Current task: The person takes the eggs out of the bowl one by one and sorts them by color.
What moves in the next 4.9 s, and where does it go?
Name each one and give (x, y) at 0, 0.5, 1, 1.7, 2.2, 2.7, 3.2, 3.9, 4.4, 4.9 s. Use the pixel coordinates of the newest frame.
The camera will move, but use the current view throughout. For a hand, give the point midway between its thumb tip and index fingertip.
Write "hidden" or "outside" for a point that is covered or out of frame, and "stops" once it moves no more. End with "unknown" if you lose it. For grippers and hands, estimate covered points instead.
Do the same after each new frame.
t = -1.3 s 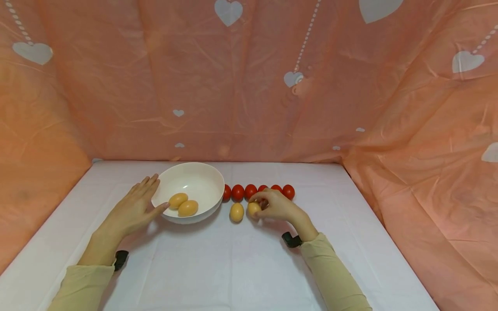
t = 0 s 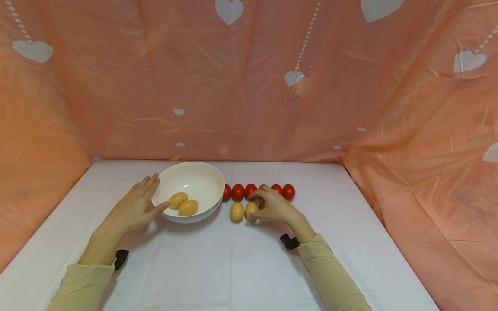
yellow egg: (188, 207) (188, 207) (188, 207) (188, 207) (188, 207) (186, 209) (189, 207) (190, 204) (190, 197) (195, 183)
right hand: (245, 210) (245, 200) (235, 186) (198, 191) (187, 200) (181, 206) (183, 208) (185, 202) (184, 195) (189, 184)

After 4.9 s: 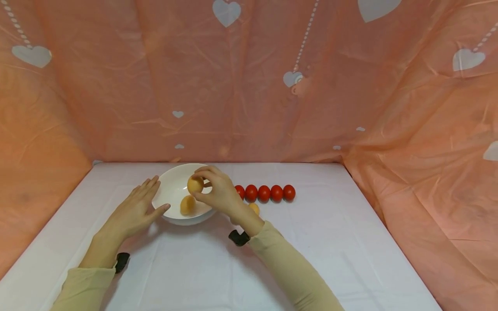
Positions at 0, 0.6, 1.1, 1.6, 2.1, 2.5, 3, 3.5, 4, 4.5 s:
yellow egg: (195, 185) (226, 183) (258, 188) (266, 199) (267, 210) stops
right hand: (189, 186) (222, 184) (254, 188) (263, 199) (263, 209) (261, 211) (260, 210) (260, 209) (257, 192) (249, 173)

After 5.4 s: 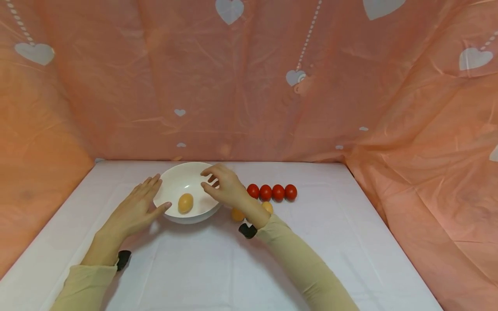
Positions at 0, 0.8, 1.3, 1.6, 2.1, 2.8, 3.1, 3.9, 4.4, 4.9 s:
yellow egg: (185, 203) (185, 203) (183, 203) (185, 204) (183, 201) (183, 190) (187, 185) (219, 181) (244, 183) (271, 189)
right hand: (199, 180) (177, 197) (180, 202) (181, 203) (180, 200) (179, 191) (183, 188) (214, 183) (239, 184) (267, 191)

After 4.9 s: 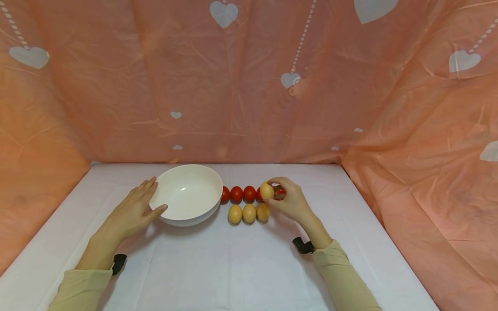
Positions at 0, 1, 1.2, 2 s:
yellow egg: (267, 191) (277, 210) stops
right hand: (263, 192) (273, 209) (272, 211) (270, 213)

